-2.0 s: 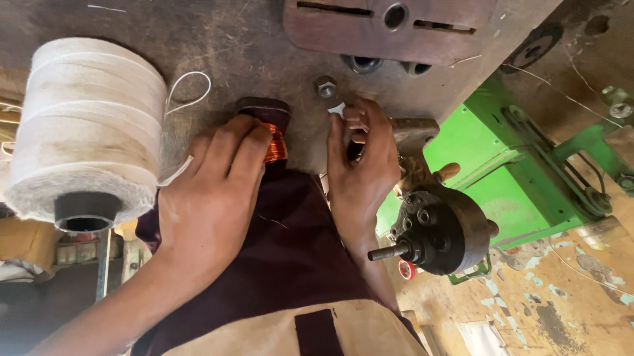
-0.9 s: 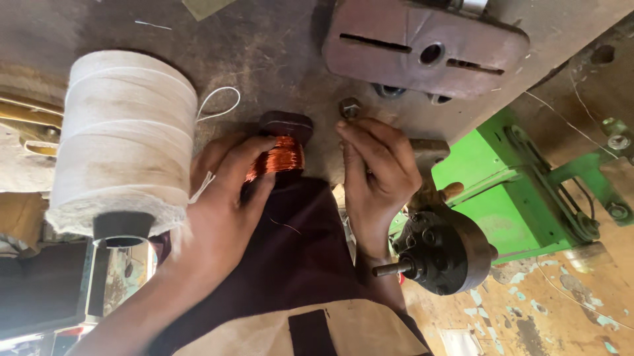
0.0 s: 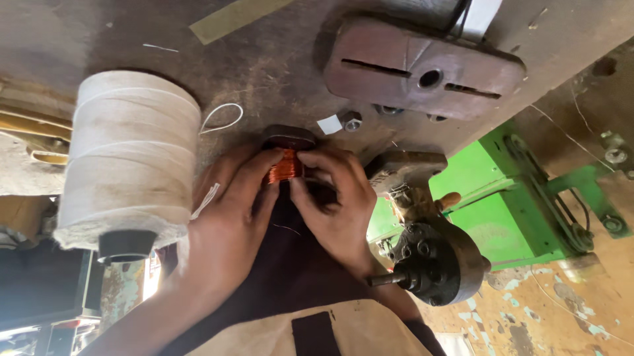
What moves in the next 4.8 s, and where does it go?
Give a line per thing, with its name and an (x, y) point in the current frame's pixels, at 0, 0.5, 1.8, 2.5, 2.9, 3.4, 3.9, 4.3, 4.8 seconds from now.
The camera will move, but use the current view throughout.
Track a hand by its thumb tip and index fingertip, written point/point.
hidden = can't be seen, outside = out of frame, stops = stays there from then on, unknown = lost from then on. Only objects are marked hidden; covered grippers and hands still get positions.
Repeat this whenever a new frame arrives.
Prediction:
left hand: (273, 183)/(274, 151) (277, 185)/(281, 150) (269, 181)/(278, 147) (269, 180)/(274, 149) (269, 174)/(268, 146) (265, 178)/(260, 152) (267, 182)/(276, 145) (269, 179)/(276, 153) (271, 182)/(276, 154)
right hand: (294, 179)/(307, 154) (295, 178)/(301, 152) (292, 177)/(298, 152) (294, 174)/(296, 148) (289, 177)/(289, 146) (288, 173)/(289, 147) (291, 175)/(301, 151) (287, 179)/(299, 155) (288, 178)/(296, 156)

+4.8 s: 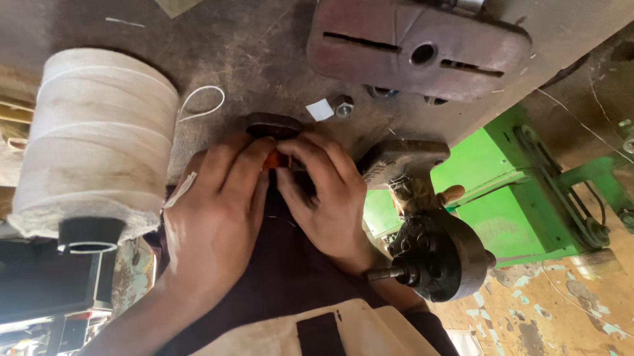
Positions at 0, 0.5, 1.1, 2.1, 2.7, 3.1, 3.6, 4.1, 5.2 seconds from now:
small white insulation paper piece: (320, 110) (320, 110) (320, 110) (336, 144) (336, 144) (335, 152) (321, 156) (307, 160) hidden
left hand: (263, 171)/(266, 140) (257, 186)/(276, 133) (258, 175)/(277, 134) (266, 166)/(271, 138) (265, 175)/(269, 136) (267, 173)/(272, 135) (264, 169)/(272, 128) (260, 177)/(271, 145) (267, 180)/(271, 147)
right hand: (282, 168)/(288, 143) (282, 172)/(295, 147) (321, 132)/(314, 107) (330, 141)/(341, 123) (333, 135)/(344, 127) (325, 148)/(337, 123) (326, 150)/(335, 130) (312, 158)/(312, 148) (296, 166)/(288, 161)

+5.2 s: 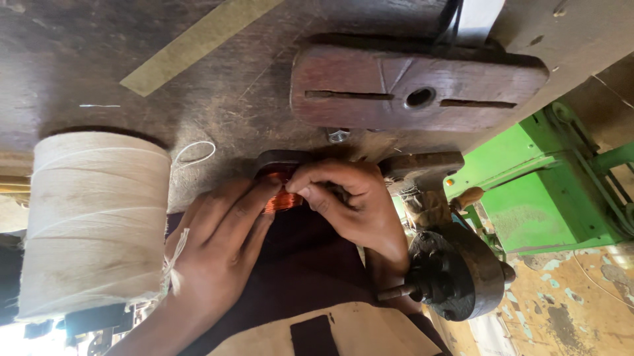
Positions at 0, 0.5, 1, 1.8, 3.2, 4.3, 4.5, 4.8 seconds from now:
right hand: (302, 187)/(293, 183) (309, 183)/(302, 176) (323, 184)/(321, 176) (316, 182)/(309, 174) (304, 189)/(295, 185) (297, 194)/(289, 191) (299, 188)/(291, 182) (296, 195)/(290, 190)

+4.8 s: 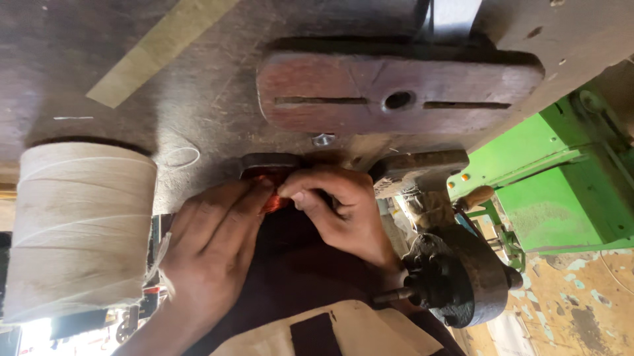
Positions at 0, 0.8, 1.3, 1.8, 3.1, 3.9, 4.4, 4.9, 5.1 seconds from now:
copper wire coil: (273, 200) (271, 199) (277, 195) (275, 195) (278, 184) stops
dark wooden coil former: (271, 167) (271, 167) (271, 167) (271, 168) (261, 177) (261, 179) (264, 175) (265, 170) (261, 175)
left hand: (264, 209)/(266, 184) (264, 204)/(263, 180) (261, 214)/(269, 179) (272, 204)/(266, 181) (266, 200)/(265, 179) (270, 201)/(270, 179) (265, 201)/(264, 169) (256, 202)/(262, 162) (259, 204)/(261, 164)
right hand: (294, 196)/(288, 190) (297, 196)/(290, 192) (315, 199)/(333, 175) (285, 199)/(296, 178) (291, 190)/(297, 167) (292, 191)/(295, 173) (291, 190)/(293, 166) (292, 192)/(290, 163) (290, 195)/(287, 164)

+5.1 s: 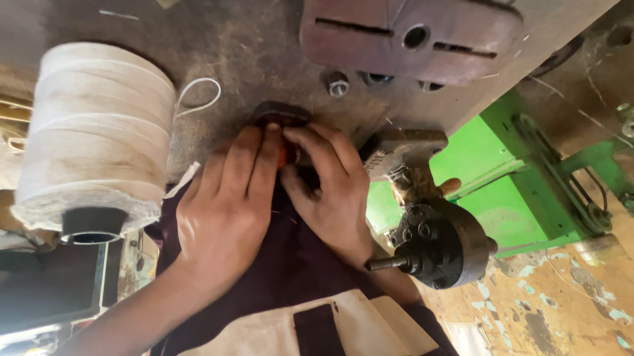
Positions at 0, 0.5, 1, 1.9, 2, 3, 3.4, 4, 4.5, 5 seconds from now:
copper wire coil: (284, 153) (279, 150) (280, 144) (284, 164) (287, 160) (279, 169) (291, 153) (293, 147) (292, 158) (280, 169)
left hand: (261, 169)/(269, 124) (262, 159)/(267, 124) (268, 159)/(268, 128) (267, 162)/(280, 139) (269, 158)/(280, 135) (266, 169)/(273, 141) (269, 160)/(284, 130) (278, 145)/(286, 125) (273, 156)/(288, 132) (255, 167)/(273, 146)
right hand: (288, 167)/(292, 130) (288, 162)/(293, 129) (290, 156)/(299, 129) (284, 157)/(295, 116) (282, 152)/(295, 115) (283, 182)/(290, 138) (341, 219)/(337, 184) outside (586, 146)/(575, 147) (321, 183)/(325, 178)

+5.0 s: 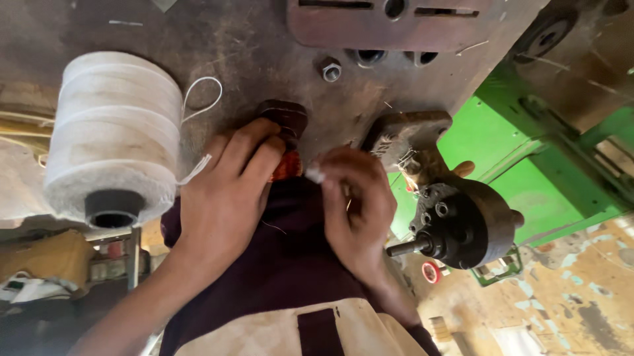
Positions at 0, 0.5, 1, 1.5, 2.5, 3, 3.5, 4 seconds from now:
copper wire coil: (287, 166) (289, 173) (287, 173) (285, 174) (290, 195) (279, 154) (276, 186) (305, 213)
dark wooden coil former: (282, 122) (282, 121) (285, 121) (280, 121) (276, 136) (276, 136) (276, 136) hidden
small white insulation paper piece: (314, 174) (294, 138) (296, 136) (292, 139) hidden hidden hidden hidden
left hand: (263, 168)/(277, 144) (264, 176)/(273, 154) (267, 181)/(275, 153) (267, 178)/(270, 157) (279, 204)/(287, 181) (275, 154)/(271, 132) (285, 173)/(284, 157) (293, 213)/(290, 179)
right hand: (329, 175)/(332, 168) (306, 148)/(310, 135) (300, 146)/(311, 131) (298, 148)/(305, 133) (284, 217)/(298, 161) (295, 153)/(282, 137) (287, 161)/(272, 153) (269, 213)/(289, 208)

